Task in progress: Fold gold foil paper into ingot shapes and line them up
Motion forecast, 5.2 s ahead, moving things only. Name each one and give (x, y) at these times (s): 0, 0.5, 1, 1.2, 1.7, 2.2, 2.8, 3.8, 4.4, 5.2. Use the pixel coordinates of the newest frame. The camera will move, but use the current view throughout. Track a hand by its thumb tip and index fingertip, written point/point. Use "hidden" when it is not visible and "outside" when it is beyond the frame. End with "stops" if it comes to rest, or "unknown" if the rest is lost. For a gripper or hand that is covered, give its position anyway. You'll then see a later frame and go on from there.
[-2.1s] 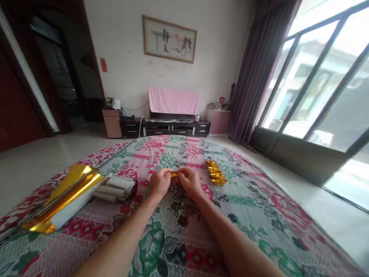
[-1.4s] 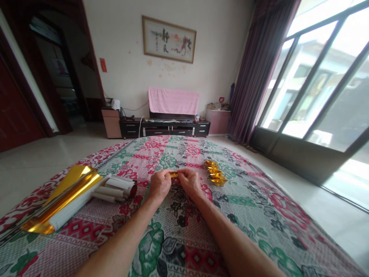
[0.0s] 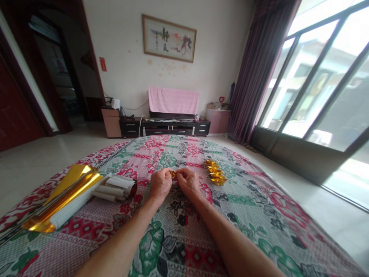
folded gold foil ingot: (174, 175) (175, 174) (175, 174) (176, 173) (175, 173) (175, 173) (174, 173) (175, 174) (175, 178) (184, 181)
left hand: (167, 172)/(173, 170) (169, 172)/(173, 170) (169, 172)/(174, 171) (169, 172)/(174, 170) (170, 173)/(175, 170) (170, 168)/(175, 169) (172, 168)/(174, 172) (173, 171)/(174, 172) (171, 174)/(174, 170) (181, 177)/(183, 174)
right hand: (180, 174)/(176, 173) (181, 173)/(177, 173) (181, 173)/(177, 173) (182, 172)/(178, 172) (181, 171)/(177, 171) (184, 168)/(177, 170) (182, 173)/(177, 170) (183, 170)/(179, 174) (184, 169)/(179, 170) (204, 179)/(199, 176)

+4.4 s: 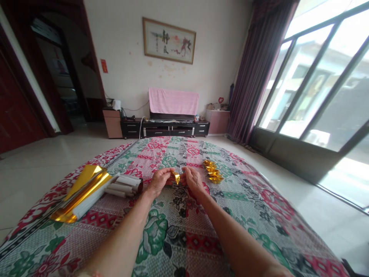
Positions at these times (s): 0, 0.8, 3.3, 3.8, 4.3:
folded gold foil ingot: (176, 177) (186, 179) (219, 182) stops
left hand: (173, 173)/(176, 170) (182, 176)/(184, 173) (211, 181)/(211, 183) (211, 180)/(211, 184) unknown
right hand: (185, 169)/(180, 170) (203, 178)/(198, 175) unknown

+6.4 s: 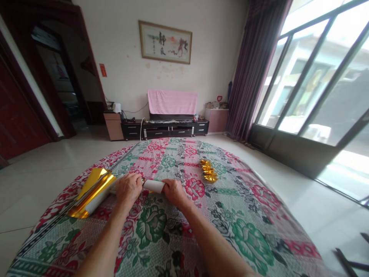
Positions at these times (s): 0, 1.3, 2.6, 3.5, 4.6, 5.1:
white-backed gold foil sheet: (155, 186) (174, 188) (170, 185) (178, 189) (186, 192) (185, 191)
left hand: (139, 178)/(141, 177) (165, 187)/(170, 180) (167, 181)/(167, 187) (172, 192)/(176, 190) (176, 199)/(189, 196) (182, 200)/(184, 197)
right hand: (166, 186)/(160, 188) (183, 190)/(177, 188) (180, 188)/(177, 192) (191, 177)/(188, 174) (189, 182)/(190, 173) (189, 181)/(189, 173)

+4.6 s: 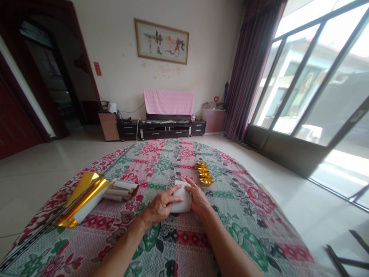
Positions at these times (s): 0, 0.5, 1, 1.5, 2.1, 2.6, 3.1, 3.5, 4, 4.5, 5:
white-backed gold foil sheet: (181, 197) (180, 196) (179, 196) (176, 193) (177, 190) (180, 188) (179, 186) stops
left hand: (171, 204)/(184, 201) (177, 205)/(179, 202) (174, 203)/(181, 199) (168, 204)/(180, 196) (177, 199)/(181, 197) (178, 187)/(181, 188) (177, 185)/(179, 184) stops
right hand: (185, 186)/(186, 176) (184, 185)/(185, 176) (183, 187)/(184, 175) (181, 189)/(180, 178) (181, 190)/(181, 180) (181, 190)/(180, 181) stops

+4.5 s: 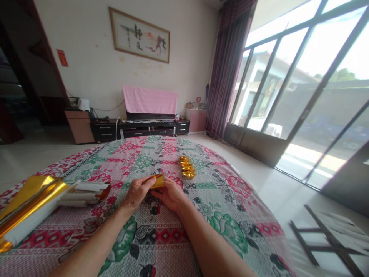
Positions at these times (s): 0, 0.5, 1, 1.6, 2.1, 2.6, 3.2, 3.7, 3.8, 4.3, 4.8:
left hand: (155, 179)/(159, 177) (155, 179)/(158, 177) (157, 179)/(158, 178) (157, 180)/(156, 180) (153, 177)/(155, 178) (153, 178)/(153, 183) (153, 178)/(153, 183) (153, 177)/(153, 183) (153, 177)/(153, 183) (152, 177)/(154, 180) (153, 177)/(156, 178)
right hand: (159, 184)/(157, 177) (159, 184)/(158, 177) (162, 180)/(161, 173) (161, 179)/(159, 176) stops

